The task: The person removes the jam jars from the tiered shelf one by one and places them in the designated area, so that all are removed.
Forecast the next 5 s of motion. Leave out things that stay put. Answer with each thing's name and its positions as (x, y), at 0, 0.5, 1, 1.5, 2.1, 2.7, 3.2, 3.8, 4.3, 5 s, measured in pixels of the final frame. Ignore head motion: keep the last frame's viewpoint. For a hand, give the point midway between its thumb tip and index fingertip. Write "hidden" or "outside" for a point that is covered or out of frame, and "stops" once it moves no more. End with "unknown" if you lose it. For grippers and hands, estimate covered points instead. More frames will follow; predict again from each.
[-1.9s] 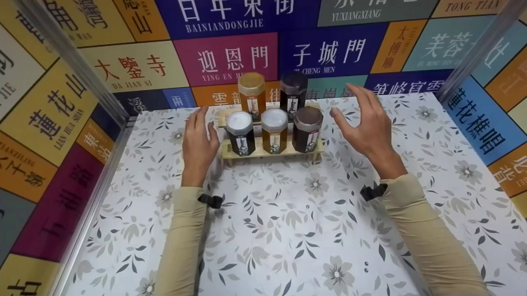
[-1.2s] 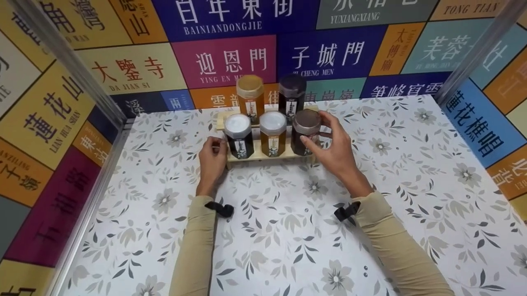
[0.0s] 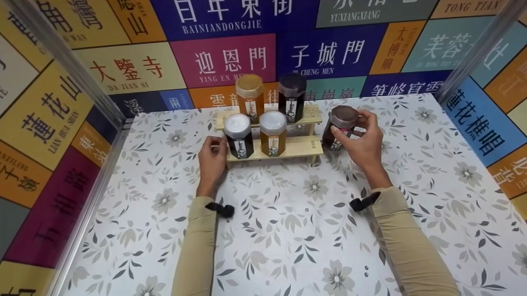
dark red jam jar with brown lid: (339, 127) (334, 124) (331, 120) stops
amber jam jar with white lid: (273, 133) (273, 133) (273, 133) (273, 133) (273, 133) (278, 136) (315, 132) (353, 132) (357, 126) (356, 119)
right hand: (349, 117) (342, 116) (340, 112) (332, 106) (282, 126) (285, 127) (325, 123) (363, 121) (366, 118) (368, 108)

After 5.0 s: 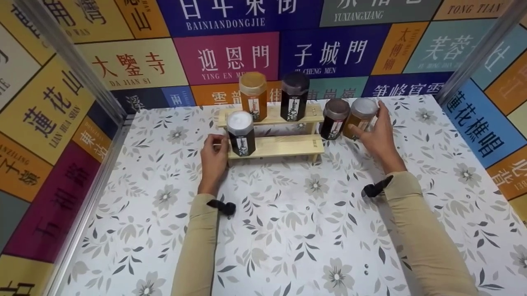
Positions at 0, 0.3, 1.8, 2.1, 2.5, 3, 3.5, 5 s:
dark jam jar with white lid: (241, 134) (241, 134) (244, 135) (262, 133) (300, 129) (341, 128) (338, 138) (338, 138)
right hand: (370, 108) (352, 101) (251, 129) (268, 127) (307, 123) (346, 121) (344, 132) (306, 98)

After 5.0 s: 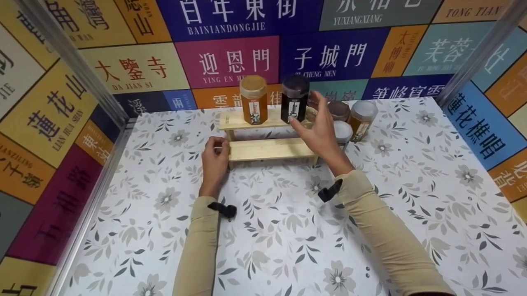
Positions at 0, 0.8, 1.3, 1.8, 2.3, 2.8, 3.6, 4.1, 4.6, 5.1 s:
dark jam jar with dark purple lid: (295, 99) (294, 105) (323, 103) (370, 108) (368, 130) (365, 139) (363, 143) stops
right hand: (306, 101) (302, 103) (332, 100) (378, 105) (375, 127) (371, 135) (375, 119) (324, 112) (274, 101) (263, 94)

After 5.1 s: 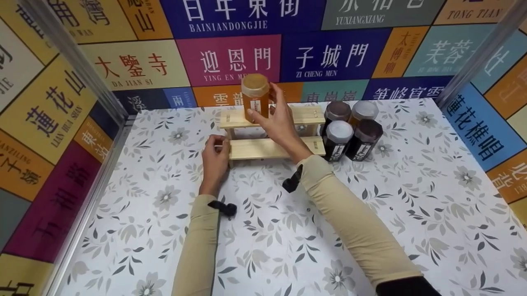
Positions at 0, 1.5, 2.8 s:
orange jam jar with yellow lid: (255, 99) (349, 101) (393, 138)
right hand: (264, 92) (357, 98) (402, 131)

